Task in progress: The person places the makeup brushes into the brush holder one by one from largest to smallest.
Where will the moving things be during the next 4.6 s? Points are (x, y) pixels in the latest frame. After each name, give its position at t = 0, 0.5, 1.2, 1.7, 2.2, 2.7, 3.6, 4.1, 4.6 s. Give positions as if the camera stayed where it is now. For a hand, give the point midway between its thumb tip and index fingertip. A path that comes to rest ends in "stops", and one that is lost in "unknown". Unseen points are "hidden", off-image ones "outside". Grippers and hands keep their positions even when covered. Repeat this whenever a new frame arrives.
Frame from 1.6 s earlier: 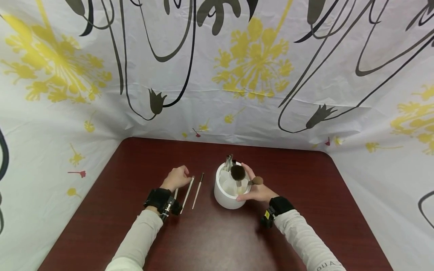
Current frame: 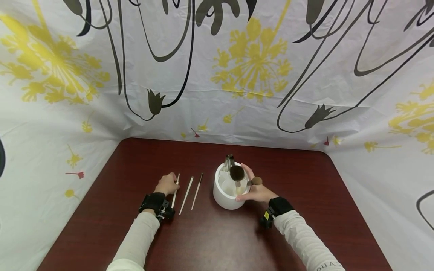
small white-handled makeup brush: (176, 190) (176, 189) (183, 179) (191, 173) (201, 167) (209, 163) (216, 159) stops
left hand: (179, 185) (180, 185) (187, 173) (195, 168) (203, 162) (211, 158) (218, 156) stops

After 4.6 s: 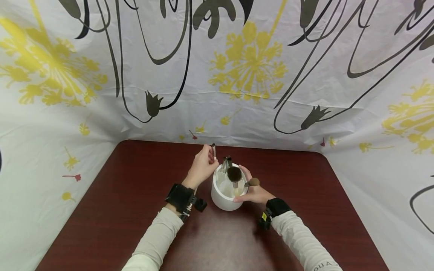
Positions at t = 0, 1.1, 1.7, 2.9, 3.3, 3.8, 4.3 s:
small white-handled makeup brush: (216, 161) (218, 169) (219, 172) stops
left hand: (217, 159) (219, 164) (220, 169) (205, 162) (197, 165) (192, 173) (190, 179)

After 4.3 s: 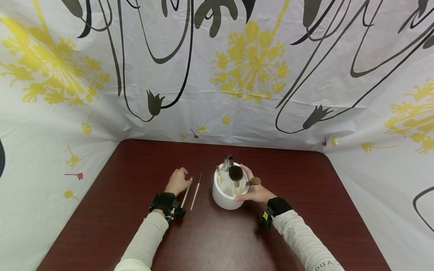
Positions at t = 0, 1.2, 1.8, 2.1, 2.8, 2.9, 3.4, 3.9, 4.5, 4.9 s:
long white-handled makeup brush: (186, 196) (186, 195) (186, 195) (186, 193) (189, 184) (190, 183) (200, 176) (206, 171) (212, 165) (215, 162)
left hand: (191, 178) (191, 186) (191, 186) (191, 185) (194, 174) (195, 172) (204, 167) (209, 162) (213, 156) (215, 154)

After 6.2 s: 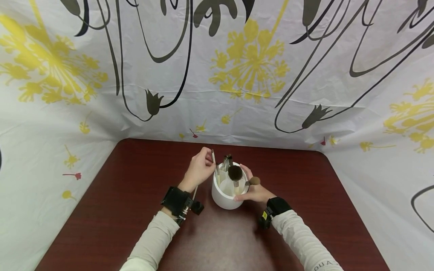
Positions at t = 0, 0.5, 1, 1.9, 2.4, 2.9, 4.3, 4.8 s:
long white-handled makeup brush: (216, 167) (216, 171) (217, 172) (218, 176) (218, 176) (218, 176) hidden hidden
left hand: (215, 160) (216, 163) (216, 165) (212, 165) (205, 166) (201, 172) (200, 183) (201, 184)

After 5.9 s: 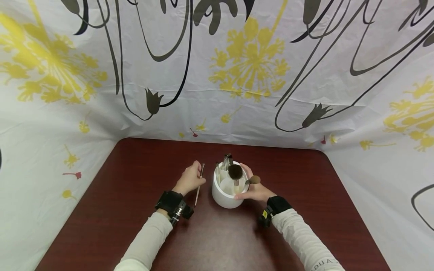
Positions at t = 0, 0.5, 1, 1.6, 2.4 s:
thin dark-tipped makeup brush: (199, 184) (204, 179) (213, 169) (219, 166) (219, 173)
left hand: (204, 177) (207, 171) (214, 162) (221, 159) (216, 166)

